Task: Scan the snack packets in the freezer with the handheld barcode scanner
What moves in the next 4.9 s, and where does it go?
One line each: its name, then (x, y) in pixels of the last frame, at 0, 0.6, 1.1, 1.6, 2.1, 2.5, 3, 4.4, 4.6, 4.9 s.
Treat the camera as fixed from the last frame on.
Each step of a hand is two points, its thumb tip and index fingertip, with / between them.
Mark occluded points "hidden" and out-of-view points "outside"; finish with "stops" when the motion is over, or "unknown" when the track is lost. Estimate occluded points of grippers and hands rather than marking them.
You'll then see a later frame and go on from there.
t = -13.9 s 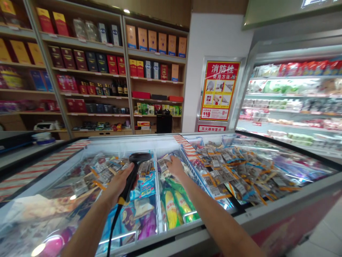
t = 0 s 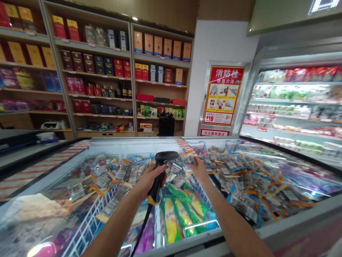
black and yellow barcode scanner: (160, 173) (160, 178) (148, 183) (134, 193) (164, 174) (159, 175) (159, 179) stops
blue-edged snack packet: hidden hidden hidden hidden hidden (198, 163) (195, 160) (191, 158) stops
left hand: (167, 165)/(166, 171) (167, 171)/(166, 178) (154, 172)/(156, 176) (139, 178)/(140, 186) (170, 167)/(169, 174) (168, 168)/(167, 173) (168, 170)/(166, 176) (167, 173)/(167, 179) (166, 172)/(166, 177) (164, 172)/(166, 178)
right hand: (190, 164)/(190, 158) (192, 164)/(192, 158) (183, 165)/(185, 159) (150, 175)/(149, 174) (199, 166)/(203, 161) (198, 167)/(199, 167) (200, 164)/(201, 160) (197, 163)/(197, 162) stops

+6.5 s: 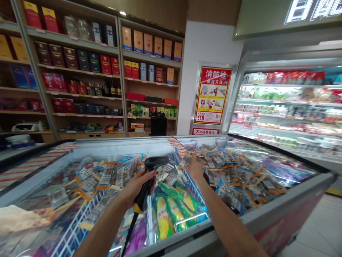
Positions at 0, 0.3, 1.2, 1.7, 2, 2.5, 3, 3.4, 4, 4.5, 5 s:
black and yellow barcode scanner: (148, 180) (149, 182) (150, 181) (143, 176) (134, 176) (115, 180) (140, 180) (148, 182) (156, 185) (159, 176) (126, 185)
orange-edged snack packet: (186, 162) (185, 163) (184, 158) (180, 158) (169, 163) (149, 167) hidden hidden hidden hidden hidden
orange-edged snack packet: hidden hidden hidden hidden hidden hidden hidden (184, 168) (188, 162) (186, 161) (162, 165)
left hand: (158, 171)/(156, 177) (159, 173)/(157, 179) (158, 172)/(157, 179) (152, 167)/(150, 173) (144, 166)/(141, 174) (128, 170)/(124, 180) (151, 170)/(147, 179) (158, 172)/(154, 180) (166, 174)/(163, 181) (168, 169)/(165, 176) (138, 174)/(135, 184)
right hand: (189, 166)/(192, 158) (186, 163)/(190, 162) (184, 164)/(187, 161) (181, 165)/(183, 161) (171, 167)/(174, 160) (155, 167)/(158, 163) (189, 167)/(189, 167) (184, 169)/(188, 166) (191, 162)/(192, 163) (189, 163)/(190, 161) (164, 166)/(165, 162)

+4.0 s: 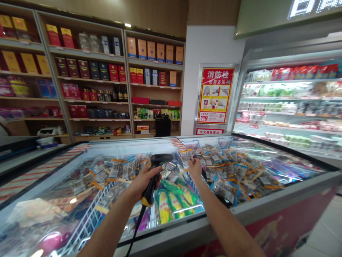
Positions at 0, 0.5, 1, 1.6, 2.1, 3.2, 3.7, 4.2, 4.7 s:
black and yellow barcode scanner: (154, 176) (157, 169) (131, 176) (150, 179) (159, 181) (146, 184) (152, 181) (151, 177) (131, 177)
orange-edged snack packet: (187, 159) (185, 159) (163, 162) hidden hidden hidden hidden hidden hidden
blue-edged snack packet: hidden hidden hidden hidden (207, 168) (185, 157) (185, 158) (184, 159) (165, 162)
black smartphone: (204, 174) (204, 174) (204, 174) (197, 164) (198, 164) hidden hidden hidden hidden
left hand: (163, 167)/(160, 173) (165, 163)/(162, 169) (140, 167)/(138, 176) (158, 171)/(156, 177) (168, 174)/(166, 179) (155, 175)/(153, 183) (163, 175)/(159, 180) (161, 170)/(157, 177) (141, 169)/(138, 177)
right hand: (190, 160)/(191, 160) (188, 160)/(189, 159) (165, 163)/(166, 159) (197, 169)/(199, 162) (209, 176)/(210, 169) (186, 161)/(184, 156) unknown

